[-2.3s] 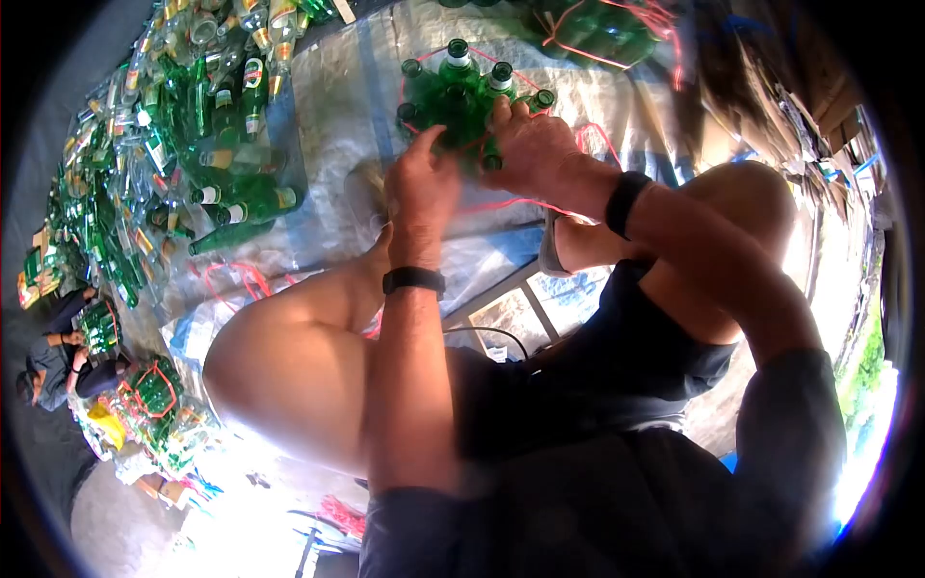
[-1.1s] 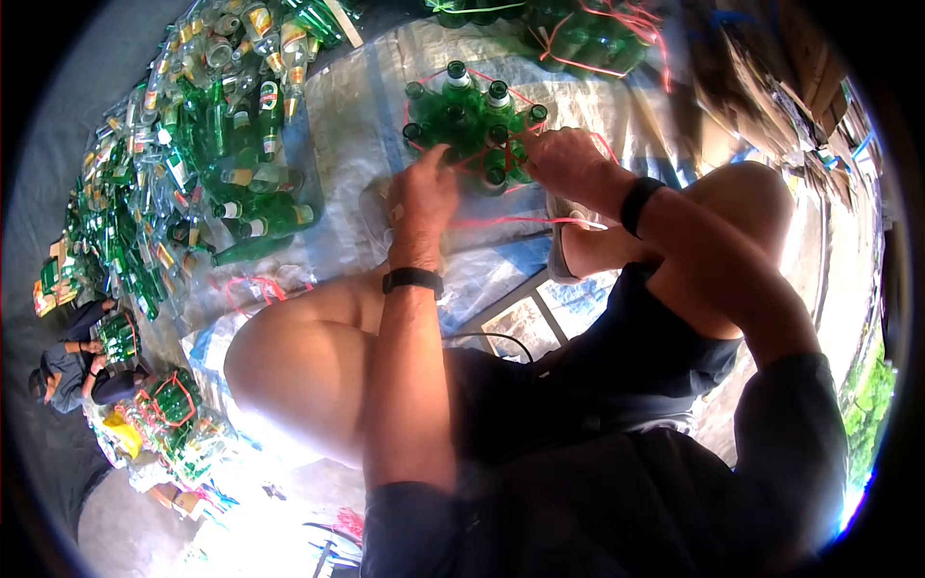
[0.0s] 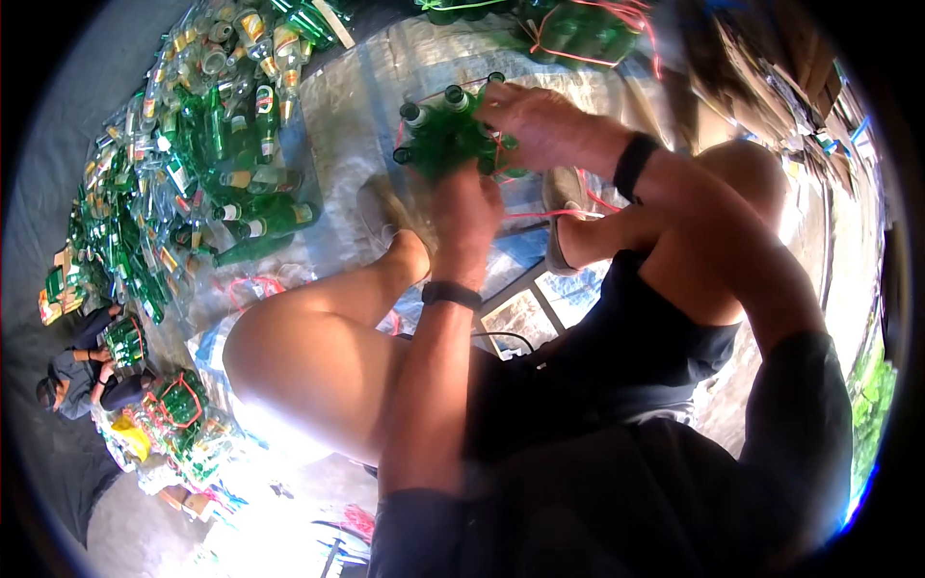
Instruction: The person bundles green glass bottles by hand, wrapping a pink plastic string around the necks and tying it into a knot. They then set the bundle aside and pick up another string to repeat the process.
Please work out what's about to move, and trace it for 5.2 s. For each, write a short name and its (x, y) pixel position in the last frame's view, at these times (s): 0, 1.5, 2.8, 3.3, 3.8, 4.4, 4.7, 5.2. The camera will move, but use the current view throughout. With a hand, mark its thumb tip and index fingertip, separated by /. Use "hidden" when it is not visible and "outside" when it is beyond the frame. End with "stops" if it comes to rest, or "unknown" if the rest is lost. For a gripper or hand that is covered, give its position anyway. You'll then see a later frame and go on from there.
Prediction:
bundle of green glass bottles: (460, 134) (466, 118) (469, 126) (467, 133) (458, 138) (453, 141) (451, 147) (446, 151)
pink plastic string: (529, 215) (508, 191) (511, 192) (519, 199) (521, 212) (520, 214) (521, 221) (513, 225)
left hand: (489, 166)/(485, 156) (470, 139)/(464, 140) (458, 153)/(457, 156) (462, 170)/(462, 176) (455, 182)/(455, 187) (463, 179)/(458, 182) stops
right hand: (506, 146)/(489, 117) (493, 149)/(481, 122) (488, 142)/(485, 128) (491, 148)/(485, 129) (488, 150)/(485, 130) (487, 147)/(482, 128) (489, 160)/(480, 134) (488, 150)/(479, 128)

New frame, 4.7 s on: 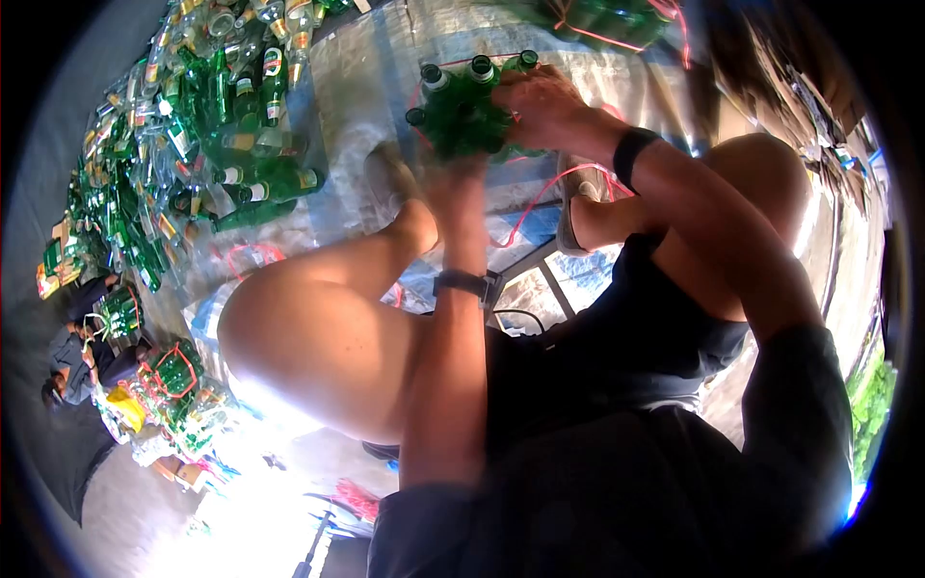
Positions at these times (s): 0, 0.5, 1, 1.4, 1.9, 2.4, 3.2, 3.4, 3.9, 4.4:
bundle of green glass bottles: (474, 113) (469, 116) (464, 110) (452, 114) stops
pink plastic string: (538, 197) (529, 201) (525, 197) (521, 196) (521, 198) (521, 197) (520, 206) (518, 206) (513, 201) (481, 127)
left hand: (472, 156)/(463, 150) (473, 149)/(467, 150) (475, 156)/(453, 148) (486, 149)/(472, 155) (473, 145)/(468, 156) (475, 146)/(469, 159) (474, 144)/(474, 156) (473, 143)/(476, 155) (472, 144)/(478, 154) (480, 139)/(484, 155)
right hand: (510, 131)/(502, 104) (510, 120)/(502, 97) (493, 136)/(483, 131) (504, 142)/(475, 151) (504, 145)/(478, 153) (504, 144)/(482, 150) (497, 117)/(492, 113) (497, 113)/(494, 108) (487, 95)/(491, 85) (464, 84)/(465, 80)

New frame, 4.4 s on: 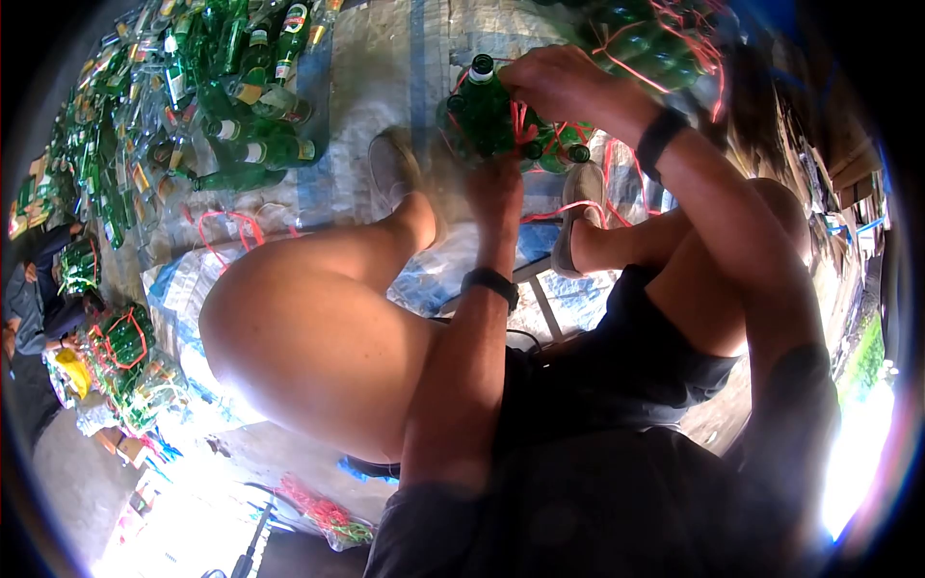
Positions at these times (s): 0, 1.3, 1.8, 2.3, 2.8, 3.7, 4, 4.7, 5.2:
bundle of green glass bottles: (515, 114) (515, 114) (511, 109) (487, 119) (517, 111) (542, 112) (550, 107) (533, 112) (530, 111)
pink plastic string: (520, 133) (515, 135) (510, 163) (515, 183) (534, 235) (545, 217) (536, 187) (524, 189) (515, 197)
left hand: (515, 144)/(511, 161) (506, 151)/(511, 170) (499, 164)/(498, 173) (486, 161)/(487, 169) (489, 163)/(487, 178) (498, 146)/(492, 150) (489, 122)/(480, 125) (466, 128)/(465, 122) (462, 133)/(460, 128)
right hand: (518, 86)/(520, 82) (514, 86)/(510, 92) (517, 149)/(505, 94) (499, 146)/(498, 95) (496, 146)/(510, 94) (509, 134)/(513, 104) (513, 127)/(515, 105) (504, 141)/(509, 101) (511, 132)/(509, 93)

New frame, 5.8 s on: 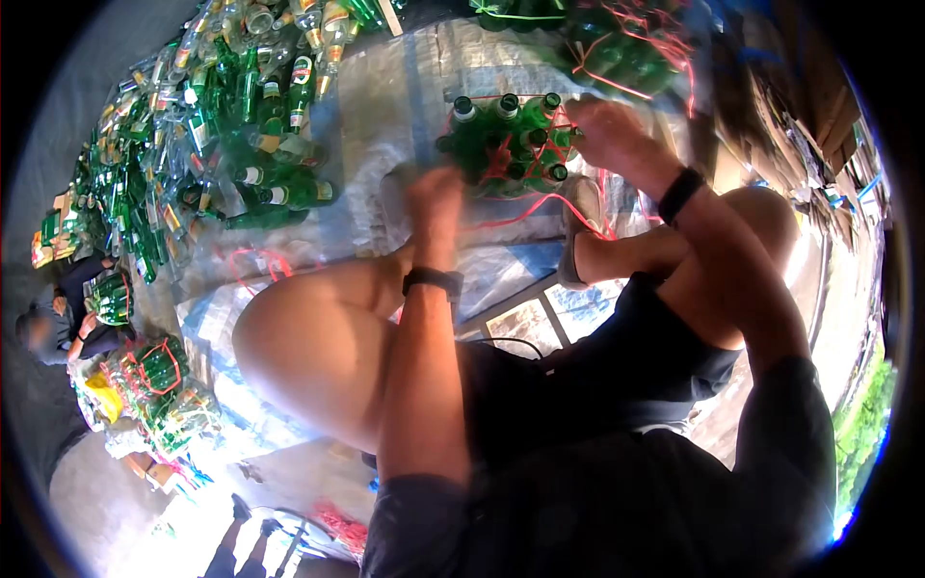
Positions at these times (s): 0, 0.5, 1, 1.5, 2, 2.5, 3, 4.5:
pink plastic string: (516, 217) (519, 216) (525, 220) (539, 222) (533, 233) (542, 253) (529, 251) (505, 176)
left hand: (457, 169)/(453, 166) (459, 172)/(458, 167) (468, 186)/(470, 184) (500, 189)/(502, 198) (502, 193)/(501, 198) (496, 196)/(495, 196) (490, 189)/(484, 202) (495, 181)/(492, 195)
right hand: (574, 132)/(575, 114) (580, 135)/(577, 127) (574, 106)/(567, 100) (556, 87)/(540, 75) (516, 166)/(504, 170) (518, 193)/(510, 195) (528, 190)/(496, 197) (524, 141)/(529, 137)

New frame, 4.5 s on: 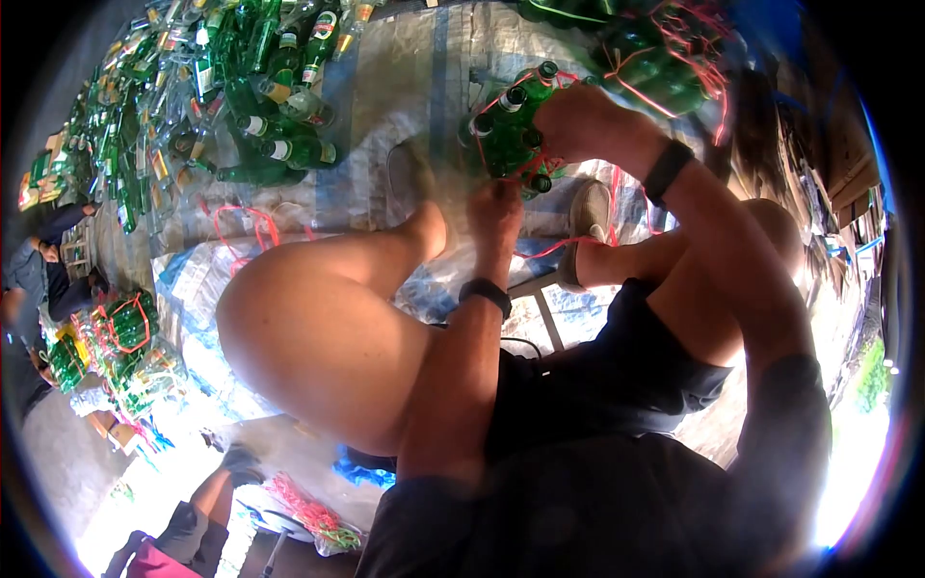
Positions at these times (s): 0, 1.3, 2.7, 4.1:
pink plastic string: (532, 166) (527, 160) (540, 238) (506, 192)
left hand: (519, 170)/(511, 184) (517, 176)/(513, 183) (490, 174)/(488, 188) (493, 141)/(483, 140)
right hand: (560, 134)/(566, 131) (536, 115)/(535, 117) (510, 169)/(536, 135) (507, 164)/(529, 138)

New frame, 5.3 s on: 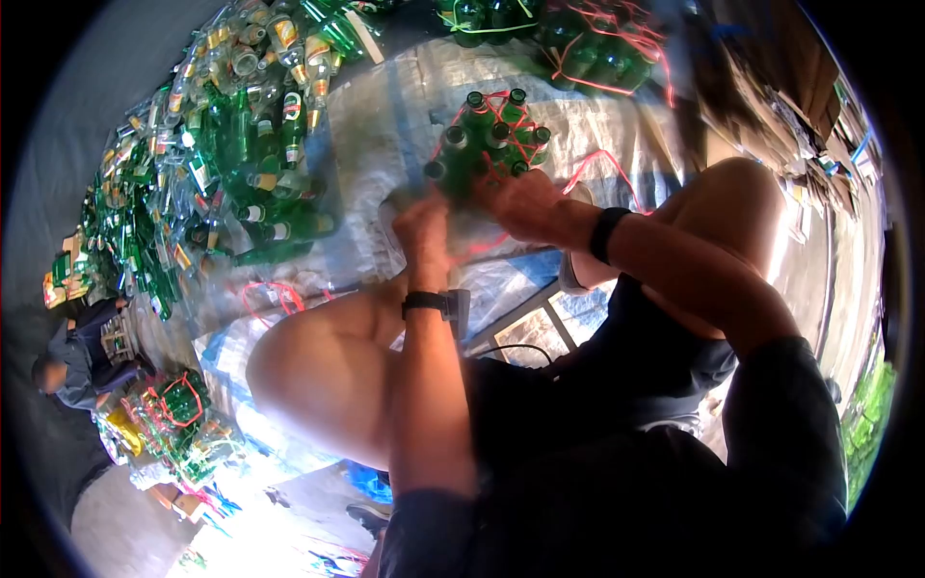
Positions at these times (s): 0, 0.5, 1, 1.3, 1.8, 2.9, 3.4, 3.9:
bundle of green glass bottles: (486, 147) (467, 150) (466, 150) (466, 152) (466, 152) (459, 148) stops
pink plastic string: (488, 243) (513, 221) (513, 221) (508, 224) (505, 227) (492, 227) stops
left hand: (443, 198)/(442, 192) (478, 203)/(472, 197) (483, 203)/(484, 204) (485, 205)/(481, 200) (481, 207)/(480, 204) (471, 198)/(472, 203) (470, 193)/(470, 202) (468, 190)/(471, 202)
right hand: (499, 203)/(484, 178) (535, 169)/(490, 162) (532, 173)/(512, 161) (533, 172)/(518, 164) (509, 168)/(487, 167) (498, 195)/(474, 201) (490, 188)/(467, 196) (498, 164)/(500, 160)

